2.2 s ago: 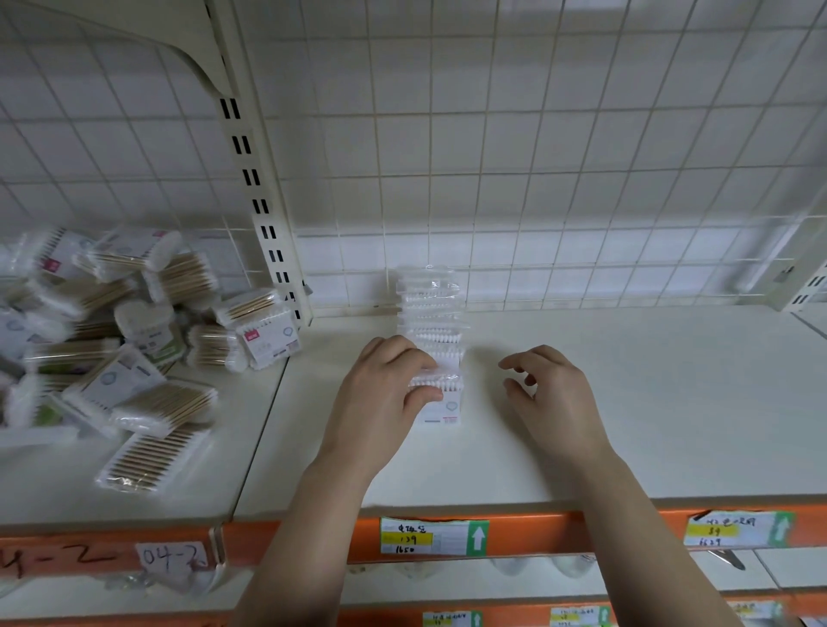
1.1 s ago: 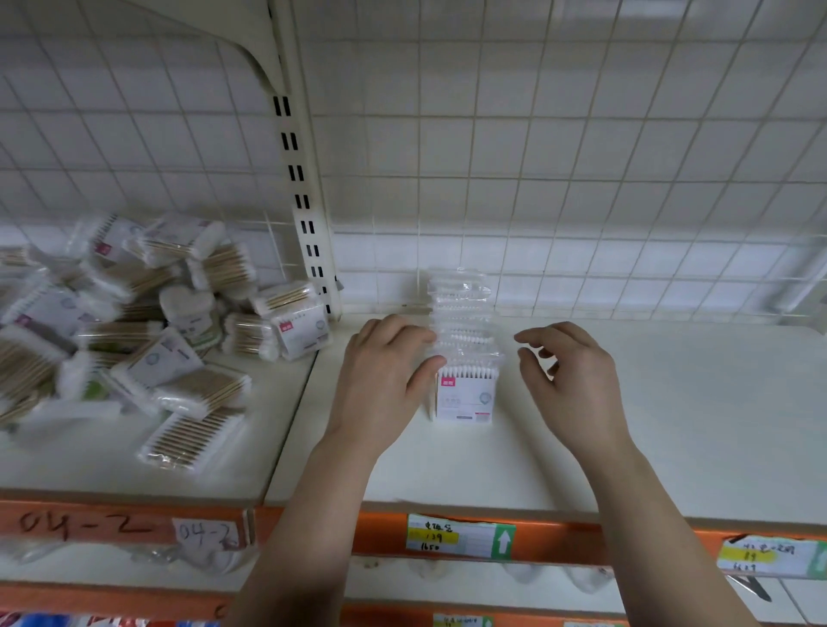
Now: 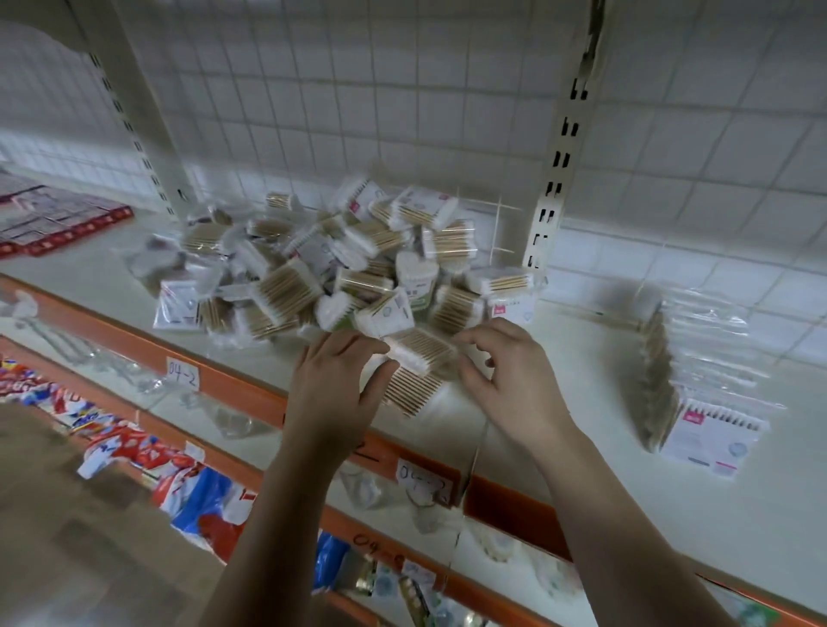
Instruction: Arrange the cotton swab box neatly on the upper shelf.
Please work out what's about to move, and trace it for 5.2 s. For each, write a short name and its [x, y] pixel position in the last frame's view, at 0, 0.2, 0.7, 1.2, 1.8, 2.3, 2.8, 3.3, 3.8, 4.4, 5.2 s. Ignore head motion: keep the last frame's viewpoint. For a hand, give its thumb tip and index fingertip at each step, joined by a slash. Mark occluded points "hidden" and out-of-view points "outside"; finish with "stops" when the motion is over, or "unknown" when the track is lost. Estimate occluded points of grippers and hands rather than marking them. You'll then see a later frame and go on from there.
cotton swab pack with white and pink label: [421, 349] [421, 349] [408, 353] [435, 338] [490, 347] [501, 348] [537, 372] [608, 413] [736, 466] [745, 468] [749, 467]
cotton swab pack with white and pink label: [411, 387] [411, 387] [411, 387] [412, 388] [424, 391] [423, 383] [443, 373] [508, 384] [598, 428] [636, 452] [640, 462]
left hand: [388, 359]/[382, 351] [376, 364]/[372, 358] [362, 366]/[361, 362] [388, 372]/[392, 364] [454, 410]/[426, 385] [433, 399]/[430, 365] [438, 351]/[439, 337] [521, 375]/[516, 354] [618, 424]/[605, 399] [665, 454]/[648, 424] [654, 468]/[642, 436]
right hand: [460, 356]/[452, 339] [423, 363]/[423, 343] [399, 370]/[401, 339] [434, 339]/[436, 320] [488, 345]/[489, 326] [502, 344]/[505, 322] [534, 369]/[542, 355] [610, 418]/[615, 401] [733, 457]/[729, 418] [730, 453]/[731, 429] [731, 442]/[729, 413]

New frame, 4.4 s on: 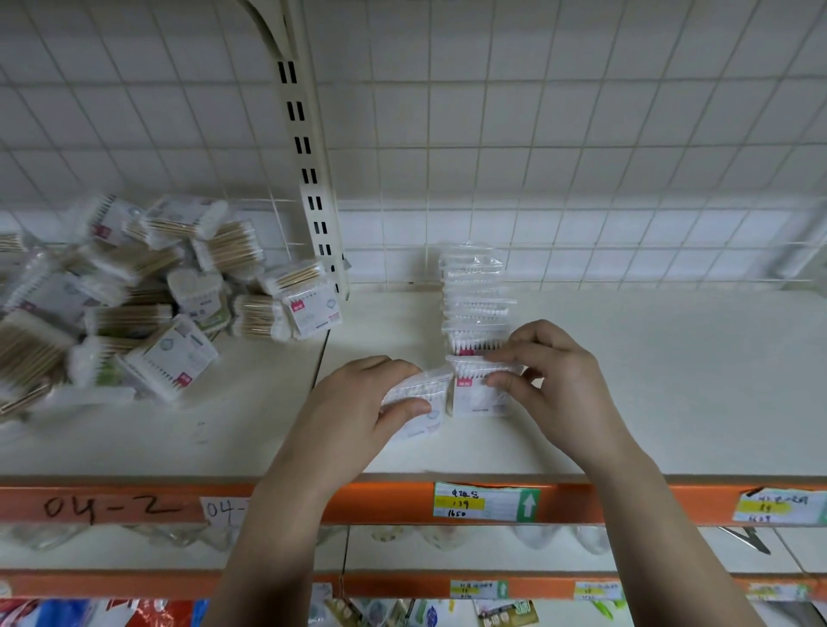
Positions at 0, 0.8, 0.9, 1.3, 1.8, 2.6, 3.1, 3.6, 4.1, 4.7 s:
cotton swab pack with white and pink label: [482, 387] [482, 385] [483, 386] [507, 358] [507, 358] [507, 358] [507, 358] hidden hidden hidden
cotton swab pack with white and pink label: [419, 402] [422, 410] [426, 411] [487, 411] [496, 406] [495, 403] [482, 403] stops
left hand: [432, 397]/[423, 374] [430, 411]/[419, 386] [437, 410]/[426, 385] [497, 410]/[482, 384] [496, 399]/[485, 375] [490, 386]/[478, 364] [464, 352]/[449, 337] [325, 350]/[314, 344] [229, 339]/[232, 332] [225, 330]/[230, 325]
right hand: [491, 375]/[486, 355] [492, 365]/[485, 343] [500, 363]/[493, 341] [558, 370]/[547, 348] [570, 393]/[557, 379] [567, 398]/[554, 383] [569, 353]/[552, 336] [417, 309]/[402, 291] [316, 309]/[308, 294] [307, 301]/[300, 285]

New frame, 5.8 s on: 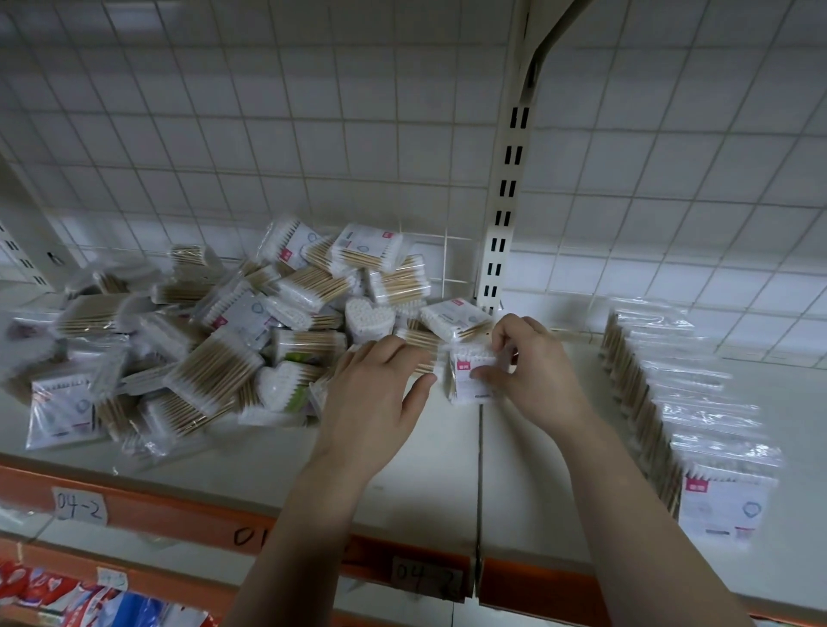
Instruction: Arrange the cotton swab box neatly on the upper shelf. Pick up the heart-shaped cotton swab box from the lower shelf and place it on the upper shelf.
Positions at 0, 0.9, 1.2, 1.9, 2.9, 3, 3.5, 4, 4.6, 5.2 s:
cotton swab pack with white and pink label: [476, 374] [524, 388] [523, 389] [523, 388] [717, 297] [764, 294] [788, 320] [747, 334] [716, 336] [730, 335]
cotton swab pack with white and pink label: [455, 319] [471, 332] [471, 329] [463, 338] [596, 275] [630, 269] [704, 277] [721, 294] [711, 294] [716, 301]
left hand: [428, 373]/[423, 363] [455, 321]/[486, 310] [452, 323]/[489, 301] [463, 340]/[482, 294] [593, 268]/[593, 244] [624, 268]/[624, 244] [701, 269]/[697, 246] [709, 276]/[706, 257] [692, 277]/[693, 257] [696, 286]/[692, 268]
right hand: [479, 376]/[499, 352] [520, 387]/[527, 363] [518, 385]/[525, 364] [522, 385]/[526, 367] [719, 293]/[732, 272] [760, 288]/[777, 268] [773, 312]/[780, 298] [734, 326]/[738, 313] [713, 325]/[708, 310] [726, 323]/[723, 313]

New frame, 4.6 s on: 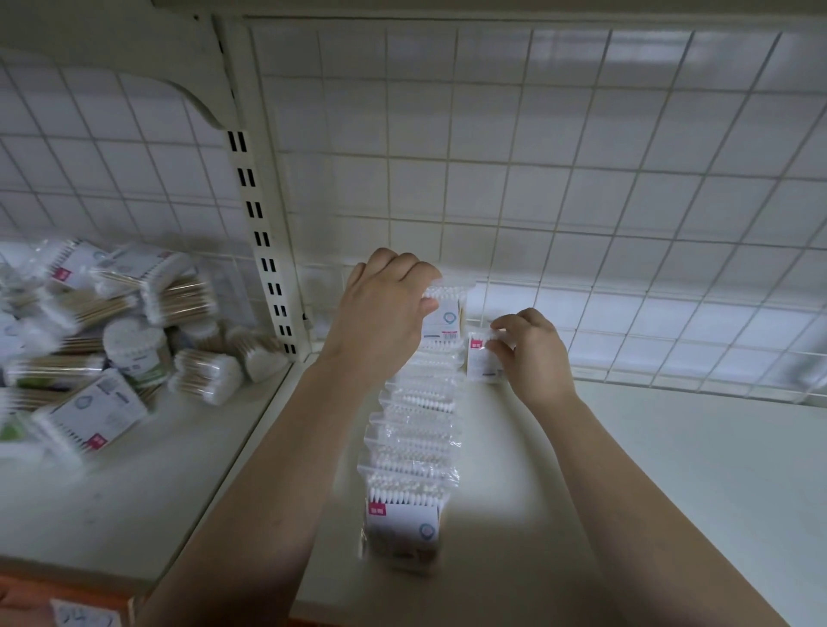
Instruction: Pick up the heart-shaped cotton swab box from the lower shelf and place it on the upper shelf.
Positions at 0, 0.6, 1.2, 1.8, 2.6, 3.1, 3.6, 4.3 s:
cotton swab pack with white and pink label: [487, 354] [495, 353] [495, 362] [515, 339] hidden hidden hidden hidden
cotton swab pack with white and pink label: [441, 314] [442, 321] [467, 323] [506, 363] [494, 371] [494, 371] [493, 364] [493, 364]
left hand: [425, 298]/[428, 278] [427, 307]/[429, 289] [455, 307]/[456, 286] [511, 349]/[511, 331] [494, 352]/[494, 337] [496, 349]/[500, 328] [446, 319]/[448, 302] [139, 395]/[151, 369]
right hand: [497, 343]/[496, 328] [507, 340]/[507, 331] [507, 342]/[507, 327] [563, 402]/[557, 386] [560, 402]/[558, 401] [562, 403]/[558, 397] [522, 345]/[513, 334] [212, 357]/[209, 337]

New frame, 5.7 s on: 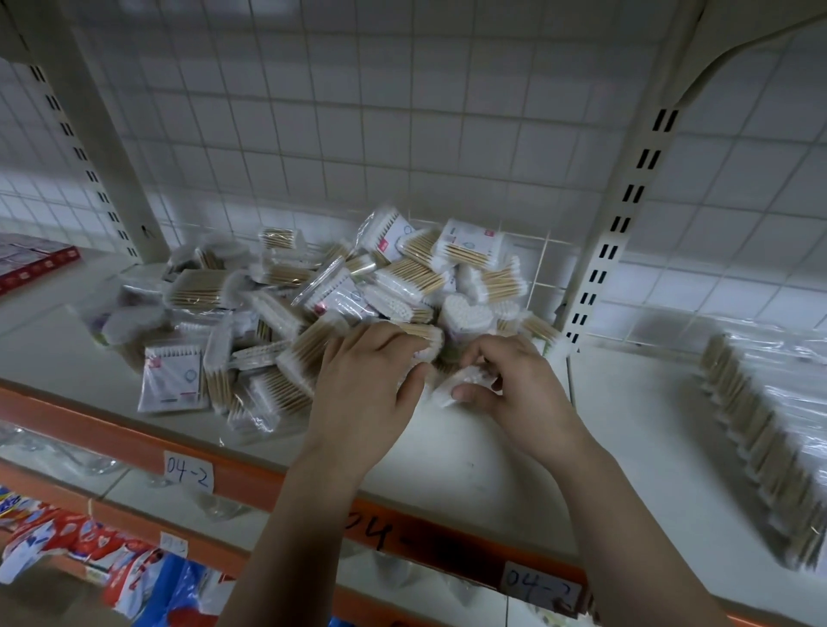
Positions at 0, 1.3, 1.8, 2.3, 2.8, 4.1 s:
cotton swab pack with white and pink label: [465, 385] [544, 372] [555, 377] [618, 379] [826, 374] outside
cotton swab pack with white and pink label: [470, 246] [479, 246] [488, 249] [532, 267] [649, 290] outside
left hand: [423, 362]/[424, 348] [481, 230]/[447, 218] [487, 245]/[471, 219] [531, 279]/[531, 246] [645, 309]/[636, 270] outside
right hand: [454, 391]/[465, 371] [539, 373]/[538, 352] [550, 377]/[548, 360] [605, 381]/[607, 361] [783, 366]/[785, 343] outside

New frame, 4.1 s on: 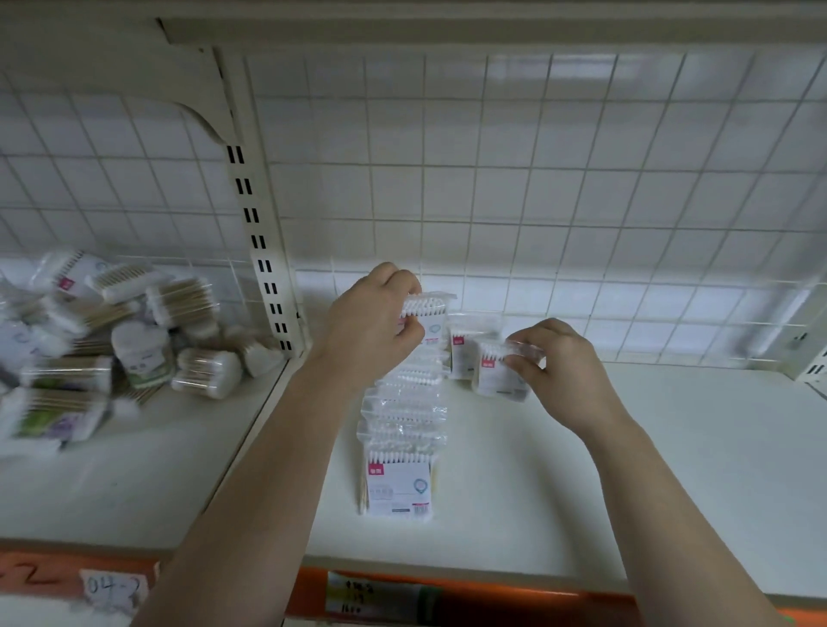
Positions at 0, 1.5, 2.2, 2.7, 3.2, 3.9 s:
cotton swab pack with white and pink label: [504, 368] [489, 384] [489, 384] hidden hidden hidden
cotton swab pack with white and pink label: [424, 322] [488, 332] [488, 379] [484, 381] stops
left hand: [408, 315]/[413, 293] [469, 320]/[476, 298] [478, 377]/[484, 360] [480, 368]/[484, 348] [477, 357]/[481, 338] [481, 341]/[471, 322]
right hand: [513, 355]/[509, 340] [531, 348]/[524, 332] [551, 394]/[538, 385] [546, 398]/[537, 396] [543, 401]/[537, 395] [543, 382]/[534, 366]

